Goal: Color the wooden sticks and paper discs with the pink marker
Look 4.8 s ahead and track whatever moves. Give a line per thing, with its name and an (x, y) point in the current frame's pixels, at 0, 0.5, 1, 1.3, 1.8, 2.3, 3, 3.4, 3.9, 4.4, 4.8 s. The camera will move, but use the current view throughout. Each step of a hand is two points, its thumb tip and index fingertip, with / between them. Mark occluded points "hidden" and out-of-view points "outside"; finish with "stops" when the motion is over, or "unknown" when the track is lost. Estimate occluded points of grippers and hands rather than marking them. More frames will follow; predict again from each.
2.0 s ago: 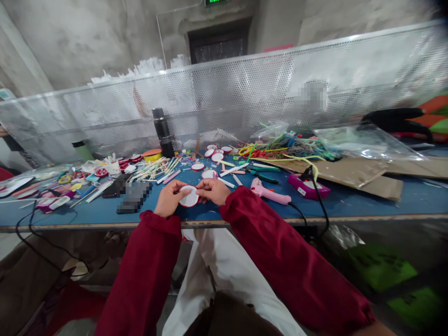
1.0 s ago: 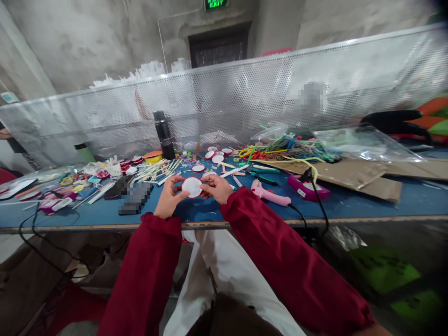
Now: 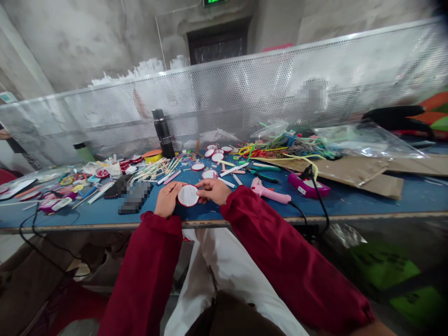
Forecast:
white paper disc with red rim: (188, 195) (191, 190) (192, 189) (191, 185) (189, 178) (194, 183) stops
left hand: (184, 183)/(187, 185) (191, 193)/(192, 187) (191, 193)/(190, 188) (190, 189)/(189, 183) (188, 174)/(186, 176) (188, 179)/(186, 179) (187, 176)/(189, 179) (195, 179)/(193, 184) (162, 176)/(165, 177) unknown
right hand: (193, 194)/(195, 188) (198, 188)/(201, 185) (199, 187)/(201, 185) (197, 186)/(200, 183) (202, 189)/(202, 190) (198, 202)/(200, 204) (199, 205)/(201, 206) (200, 204)/(201, 206) (200, 204)/(201, 206) (211, 191)/(204, 187) (216, 184)/(215, 172)

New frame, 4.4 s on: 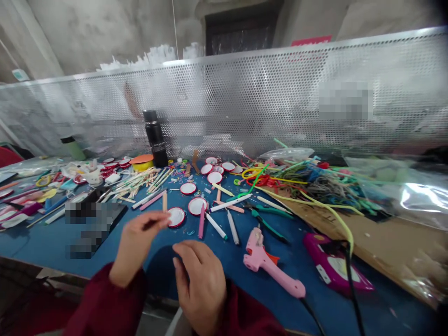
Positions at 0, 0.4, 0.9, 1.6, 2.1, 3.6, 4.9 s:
wooden craft stick: hidden (179, 228) (204, 253) (191, 258) (183, 243) (179, 232) (174, 234)
pink marker: (202, 222) (202, 222) (202, 222) (202, 222) (202, 222) hidden (200, 250)
right hand: (179, 260)/(171, 248) (186, 252)/(189, 228) (223, 236)/(211, 241) (195, 241)/(188, 253) (197, 236)/(191, 247) (196, 230)/(196, 230) (189, 240)/(187, 242)

